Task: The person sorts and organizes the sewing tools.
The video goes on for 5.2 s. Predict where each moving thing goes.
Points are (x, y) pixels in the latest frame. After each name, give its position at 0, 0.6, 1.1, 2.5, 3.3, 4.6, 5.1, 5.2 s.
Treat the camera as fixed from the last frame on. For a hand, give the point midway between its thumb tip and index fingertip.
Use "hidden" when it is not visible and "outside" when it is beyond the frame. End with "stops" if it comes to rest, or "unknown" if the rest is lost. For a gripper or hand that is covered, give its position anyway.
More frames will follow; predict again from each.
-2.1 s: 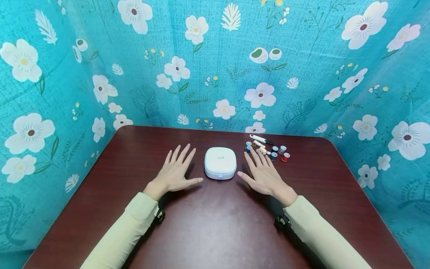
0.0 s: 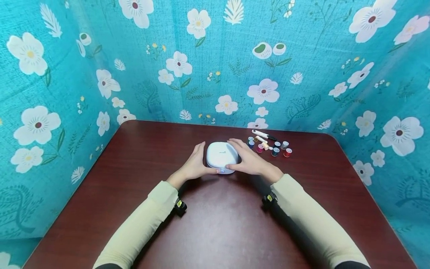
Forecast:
white hinged sewing box lid: (222, 154) (222, 155) (222, 155) (222, 153) (222, 150) (224, 137) stops
right hand: (230, 154) (230, 156) (228, 158) (228, 155) (230, 150) (236, 136) (239, 131) (239, 130)

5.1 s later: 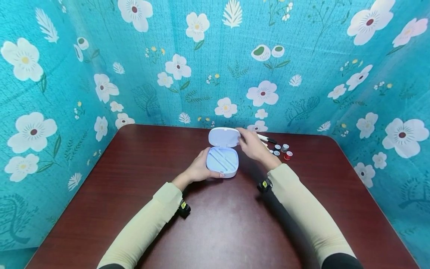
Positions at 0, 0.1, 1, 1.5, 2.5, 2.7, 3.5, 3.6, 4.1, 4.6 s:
right hand: (239, 133) (239, 132) (240, 127) (240, 127) (242, 133) (243, 135) (235, 146) (234, 147) (229, 154) (224, 157)

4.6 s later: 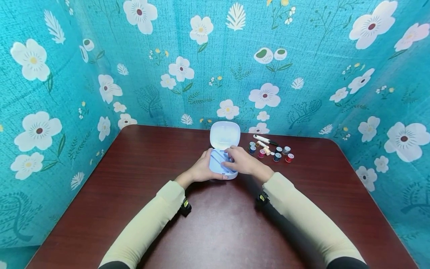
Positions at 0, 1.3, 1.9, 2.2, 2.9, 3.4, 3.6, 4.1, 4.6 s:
light blue divider tray: (224, 162) (224, 161) (224, 161) (224, 161) (225, 160) (226, 158) (228, 157) (230, 157) (232, 158)
right hand: (226, 159) (224, 160) (224, 159) (224, 159) (226, 157) (229, 155) (230, 154) (233, 153) (235, 154)

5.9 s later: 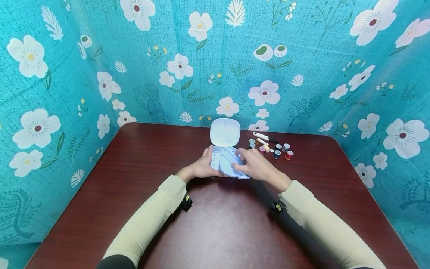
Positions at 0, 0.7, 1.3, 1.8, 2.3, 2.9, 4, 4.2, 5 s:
light blue divider tray: (234, 164) (238, 174) (238, 179) (235, 184) (231, 193) (228, 199) (226, 204) stops
right hand: (237, 160) (241, 170) (239, 176) (235, 180) (230, 190) (227, 196) (225, 201) (225, 201) (241, 181)

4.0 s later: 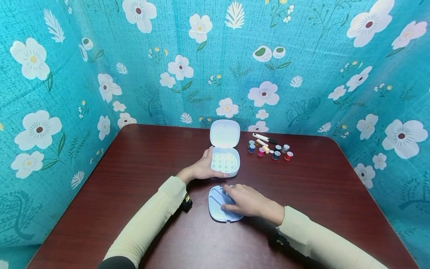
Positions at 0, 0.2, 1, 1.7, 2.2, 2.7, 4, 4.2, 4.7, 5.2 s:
right hand: (225, 202) (226, 201) (241, 181) (257, 172) (275, 166) (293, 157) stops

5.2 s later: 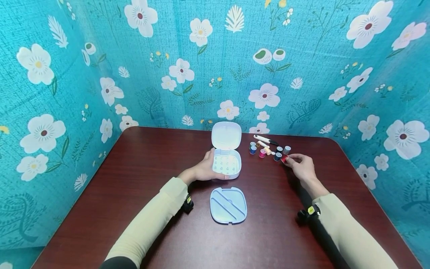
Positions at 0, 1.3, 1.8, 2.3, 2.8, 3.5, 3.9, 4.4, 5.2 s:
red thread spool: (285, 159) (271, 154) (263, 154) (257, 154) (249, 156) (242, 153) (238, 153) (230, 154) (221, 155)
right hand: (291, 157) (276, 152) (270, 151) (263, 151) (255, 152) (247, 151) (243, 150) (234, 152) (224, 152)

